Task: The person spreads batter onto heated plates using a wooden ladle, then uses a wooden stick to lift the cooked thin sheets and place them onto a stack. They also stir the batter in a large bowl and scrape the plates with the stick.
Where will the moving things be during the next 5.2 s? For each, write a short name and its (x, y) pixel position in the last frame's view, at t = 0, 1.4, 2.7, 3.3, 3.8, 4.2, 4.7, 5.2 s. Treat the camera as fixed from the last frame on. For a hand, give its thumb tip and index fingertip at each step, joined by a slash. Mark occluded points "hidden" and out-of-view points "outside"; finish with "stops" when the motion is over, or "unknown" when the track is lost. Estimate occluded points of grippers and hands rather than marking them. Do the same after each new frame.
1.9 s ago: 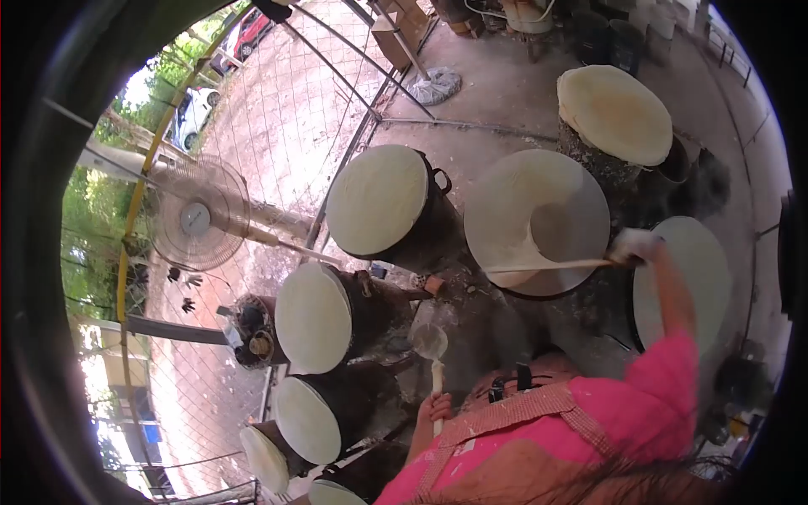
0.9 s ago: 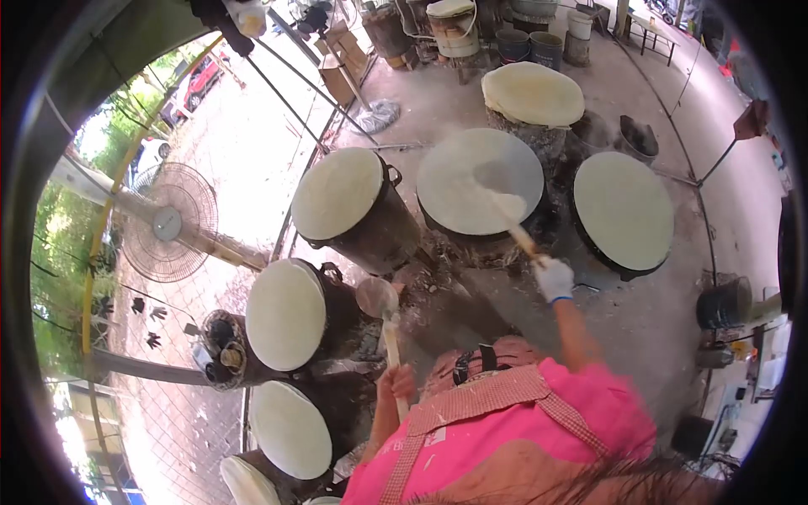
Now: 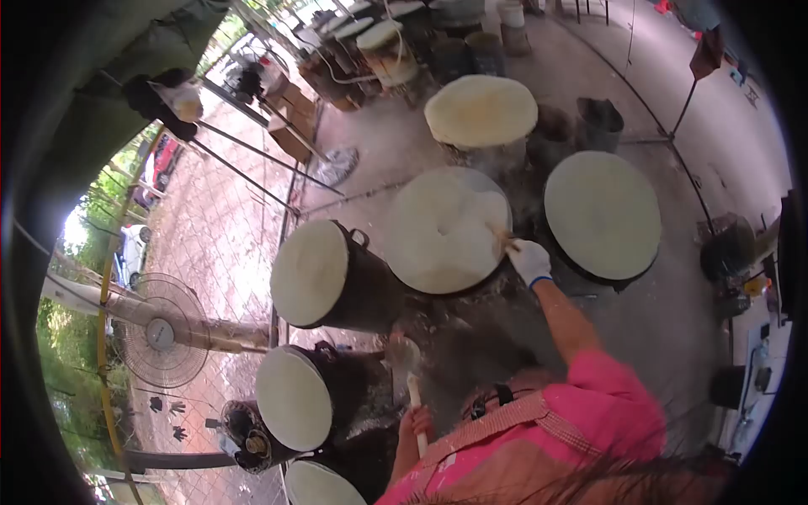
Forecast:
long flat wooden stick: (496, 232) (492, 224) (414, 312) (353, 453) (318, 467) (280, 476) outside outside
ladle with wooden handle: (412, 385) (397, 381) (390, 382) outside (460, 504) outside outside outside
thin round cooked sheet: (322, 486) (322, 486) (322, 486) (322, 486) (322, 486) (322, 486) outside outside
left hand: (417, 403)/(413, 418) (398, 391)/(395, 405) (402, 395)/(400, 388) outside (469, 498)/(474, 500) outside outside outside
right hand: (519, 253)/(522, 254) (510, 236)/(513, 234) (473, 328)/(473, 314) (382, 427)/(380, 417) (349, 443)/(346, 432) (304, 468)/(305, 459) (286, 491)/(286, 485) outside

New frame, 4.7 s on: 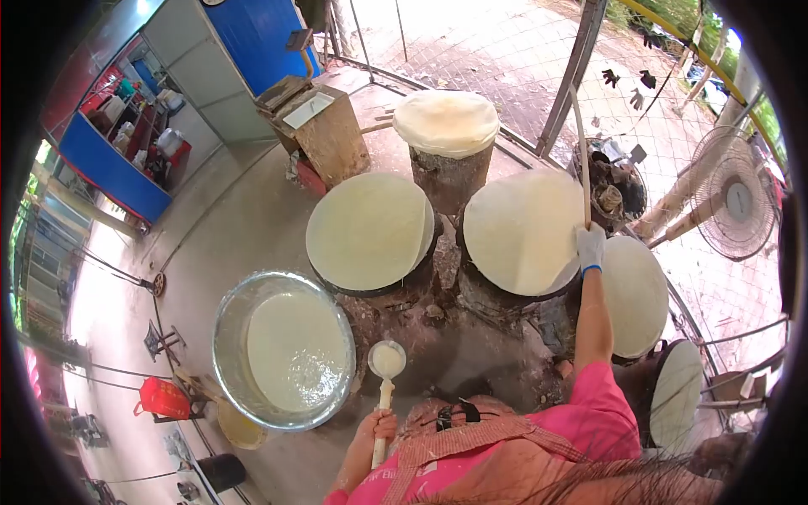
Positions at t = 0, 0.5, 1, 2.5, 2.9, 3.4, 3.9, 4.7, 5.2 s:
long flat wooden stick: (582, 158) (508, 62) (429, 47) (311, 362) (309, 356) (262, 335) (426, 350) (574, 255) (539, 223)
ladle with wooden handle: (385, 396) (365, 382) (379, 338) (314, 402) (246, 398) (197, 395) (357, 349) (518, 209) (477, 228)
thin round cooked sheet: (524, 232) (516, 177) (514, 66) (448, 120) stops
left hand: (385, 409)/(378, 420) (368, 397)/(362, 407) (385, 354)/(380, 366) (318, 398)/(319, 403) (245, 393)/(251, 406) (206, 404)/(212, 417) (353, 351)/(346, 372) (511, 224)/(512, 203) (473, 249)/(471, 219)
right hand: (580, 226)/(581, 227) (548, 124)/(554, 128) (467, 52)/(469, 52) (341, 351)/(348, 338) (350, 370)/(355, 356) (324, 355)/(325, 349) (472, 387)/(474, 380) (584, 307)/(586, 302) (549, 261)/(550, 262)

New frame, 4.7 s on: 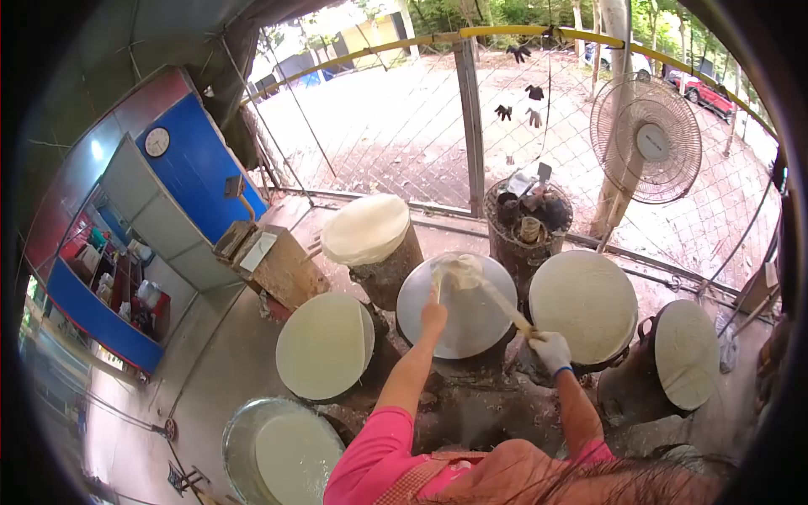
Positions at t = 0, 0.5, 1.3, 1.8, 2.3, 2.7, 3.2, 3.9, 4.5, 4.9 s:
long flat wooden stick: (500, 300) (458, 288) (476, 292) (465, 278) (453, 305) (447, 313) (470, 321) (490, 346) (457, 370) (472, 360)
ladle with wooden handle: (437, 284) (402, 316) (388, 369) (392, 370) (392, 410) (391, 424) (390, 441) (370, 459) (342, 466) (364, 456)
left hand: (436, 299)/(428, 282) (404, 335)/(394, 311) (390, 394)/(380, 370) (399, 396)/(383, 374) (407, 434)/(387, 415) (407, 443)/(388, 428) (406, 457)/(389, 445) (378, 476)/(369, 459) (341, 488)/(342, 497) (360, 477)/(356, 488)
right hand: (530, 340)/(532, 335) (480, 317)/(484, 317) (505, 315)/(504, 314) (504, 290)/(505, 294) (499, 308)/(501, 311) (499, 306)/(495, 307) (519, 299)/(519, 301) (520, 397)/(519, 390) (472, 394)/(477, 390) (491, 389)/(496, 385)

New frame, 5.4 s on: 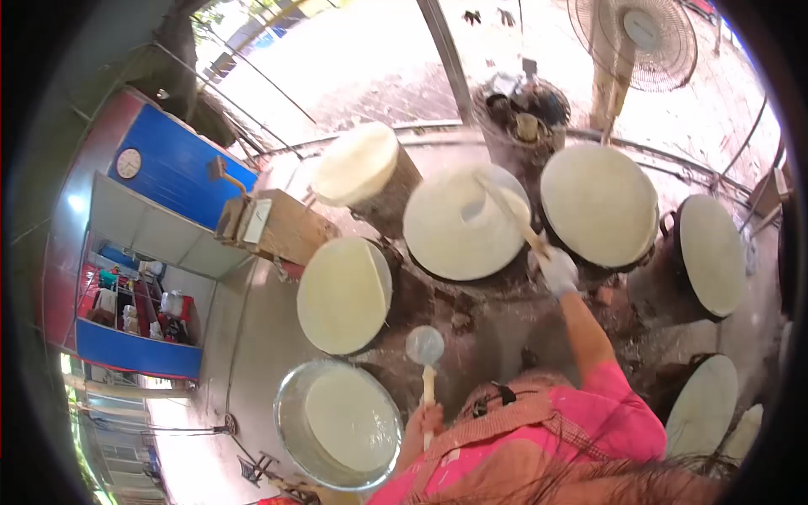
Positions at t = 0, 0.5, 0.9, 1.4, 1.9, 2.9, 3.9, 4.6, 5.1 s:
long flat wooden stick: (515, 218) (497, 167) (515, 209) (490, 203) (529, 230) (647, 279) (663, 162) (611, 120) (627, 126)
ladle with wooden handle: (428, 381) (446, 371) (418, 382) (413, 367) (433, 275) (522, 349) hidden (497, 339) (484, 341)
left hand: (429, 406)/(424, 418) (442, 402)/(437, 414) (422, 404)/(417, 417) (412, 379)/(408, 389) (445, 275)/(439, 274) (517, 359)/(509, 372) unknown
right hand: (536, 254)/(540, 255) (517, 192)/(518, 197) (535, 250)/(533, 253) (526, 234)/(530, 234) (551, 264)/(556, 251) (649, 331)/(652, 326) (657, 215)/(659, 217) (642, 184)/(646, 185) (643, 196)/(649, 203)

